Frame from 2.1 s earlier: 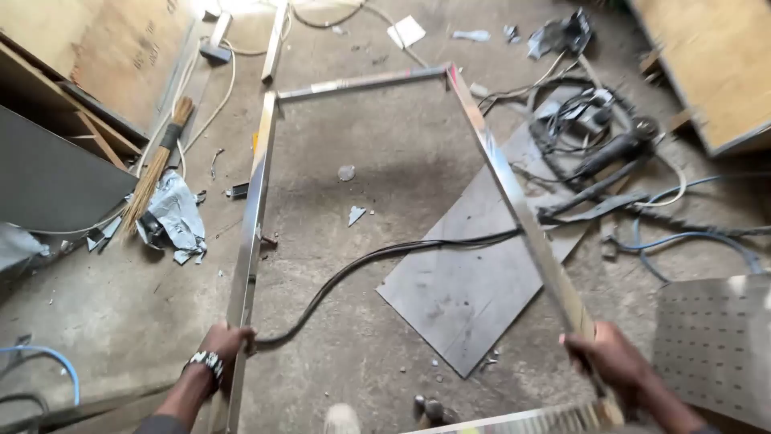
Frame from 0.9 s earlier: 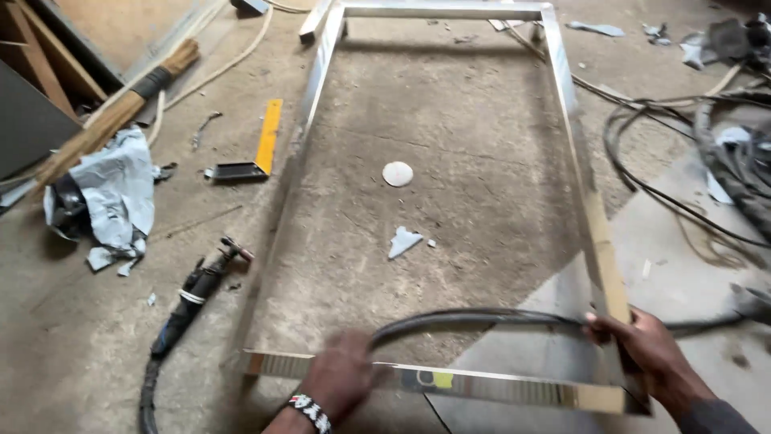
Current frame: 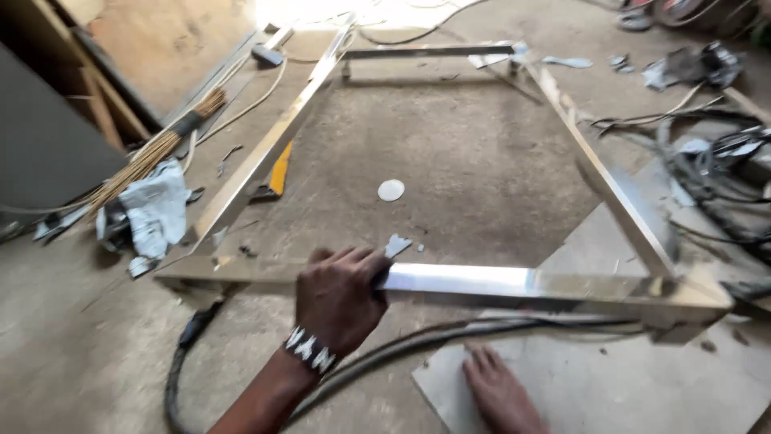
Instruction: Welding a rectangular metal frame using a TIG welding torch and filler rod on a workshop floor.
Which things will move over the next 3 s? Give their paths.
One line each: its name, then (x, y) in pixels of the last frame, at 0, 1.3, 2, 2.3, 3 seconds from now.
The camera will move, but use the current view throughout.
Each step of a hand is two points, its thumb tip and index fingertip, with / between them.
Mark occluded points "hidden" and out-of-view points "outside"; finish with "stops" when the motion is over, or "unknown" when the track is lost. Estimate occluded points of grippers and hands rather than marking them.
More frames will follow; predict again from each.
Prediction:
rectangular steel tube frame: (446, 285) (400, 319) (402, 320) (395, 331) (394, 334)
black TIG welding torch: (202, 317) (482, 358) outside outside (689, 290)
left hand: (376, 283)/(391, 272) (379, 306)/(391, 309) (375, 314)/(396, 310) (378, 331)/(389, 329) (423, 359)/(402, 342)
right hand: (483, 386)/(468, 361) outside unknown

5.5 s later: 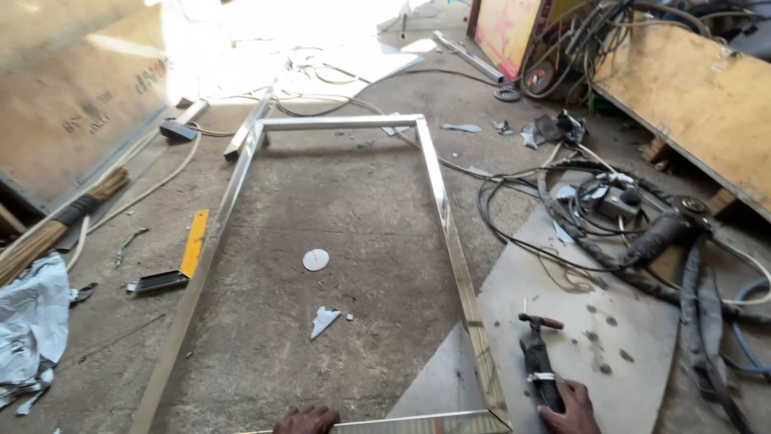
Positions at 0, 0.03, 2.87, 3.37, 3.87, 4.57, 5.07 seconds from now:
rectangular steel tube frame: (331, 429) (334, 429) (311, 429) stops
black TIG welding torch: (540, 371) (539, 371) (605, 379) hidden hidden hidden hidden
thin metal filler rod: (118, 339) (118, 339) (118, 339) (118, 339) (118, 339) (118, 339) (189, 361)
right hand: (542, 405)/(555, 378) (540, 403)/(553, 379) (595, 428)/(622, 418) unknown

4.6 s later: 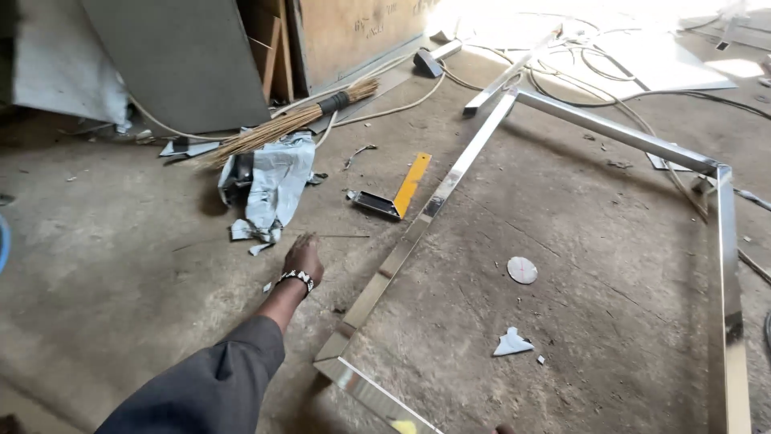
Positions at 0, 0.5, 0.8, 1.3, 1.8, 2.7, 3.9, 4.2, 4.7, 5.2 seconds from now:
thin metal filler rod: (323, 236) (382, 304) (439, 368) outside outside outside outside outside outside outside
left hand: (312, 258)/(314, 234) (316, 230)/(315, 245) (434, 307)/(446, 276) outside outside outside outside outside outside outside

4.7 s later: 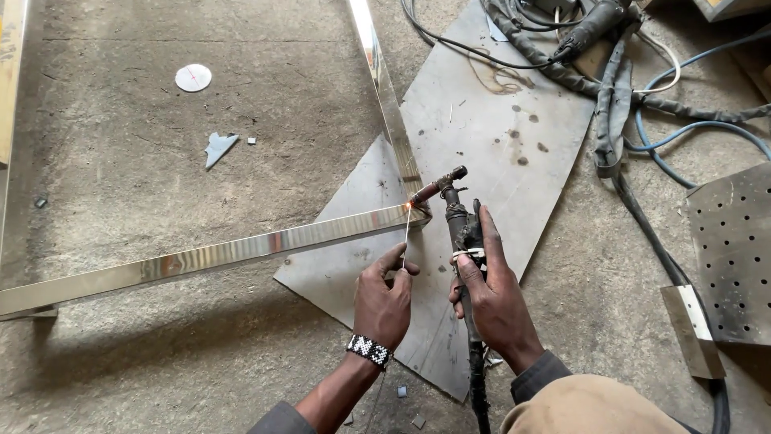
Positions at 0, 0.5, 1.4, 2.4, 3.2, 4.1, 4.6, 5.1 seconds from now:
thin metal filler rod: (404, 258) (403, 258) (405, 257) (426, 247) (452, 248) (407, 238) (414, 255) (417, 259)
left hand: (402, 277)/(408, 248) (401, 267)/(403, 242) (402, 270)/(409, 244) (426, 255)/(433, 222) (454, 261)/(459, 224) (405, 248)/(413, 211) (413, 276)/(420, 248) (412, 276)/(418, 248)
right hand: (466, 255)/(481, 207) (458, 257)/(478, 206) (456, 260)/(472, 208) (457, 262)/(476, 210) (457, 262)/(479, 212) (468, 263)/(490, 212) (471, 262)/(489, 216) (472, 270)/(490, 223)

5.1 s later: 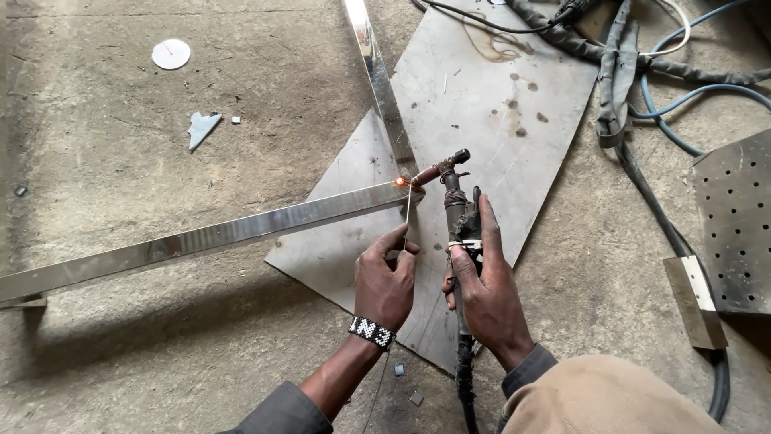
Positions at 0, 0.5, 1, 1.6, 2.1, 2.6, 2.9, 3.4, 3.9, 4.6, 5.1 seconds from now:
thin metal filler rod: (406, 239) (406, 233) (407, 241) (407, 239) (408, 238) (409, 235) (407, 236) (408, 235) (407, 235) (395, 231) (357, 215)
left hand: (401, 256)/(407, 227) (404, 252)/(407, 226) (408, 256)/(411, 227) (403, 252)/(407, 226) (406, 254)/(409, 225) (408, 248)/(413, 222) (407, 243)/(410, 221) (405, 243)/(411, 217) (407, 243)/(409, 217) (390, 250)/(401, 220) (357, 225)/(359, 196)

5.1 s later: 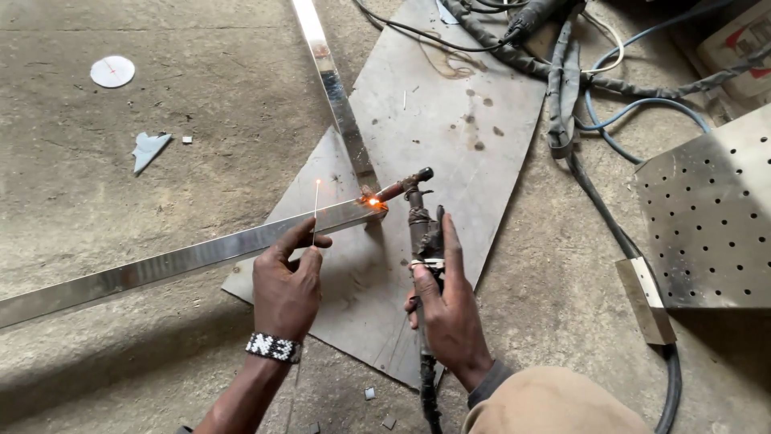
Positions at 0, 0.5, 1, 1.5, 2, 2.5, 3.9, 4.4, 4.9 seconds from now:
black TIG welding torch: (426, 253) (180, 161) outside outside outside outside outside outside outside
thin metal filler rod: (313, 239) (27, 369) outside outside outside outside outside outside outside
left hand: (313, 248)/(315, 219) (28, 384)/(25, 353) outside outside outside outside outside outside outside
right hand: (419, 265)/(448, 210) (181, 188)/(148, 84) outside outside outside outside outside outside outside

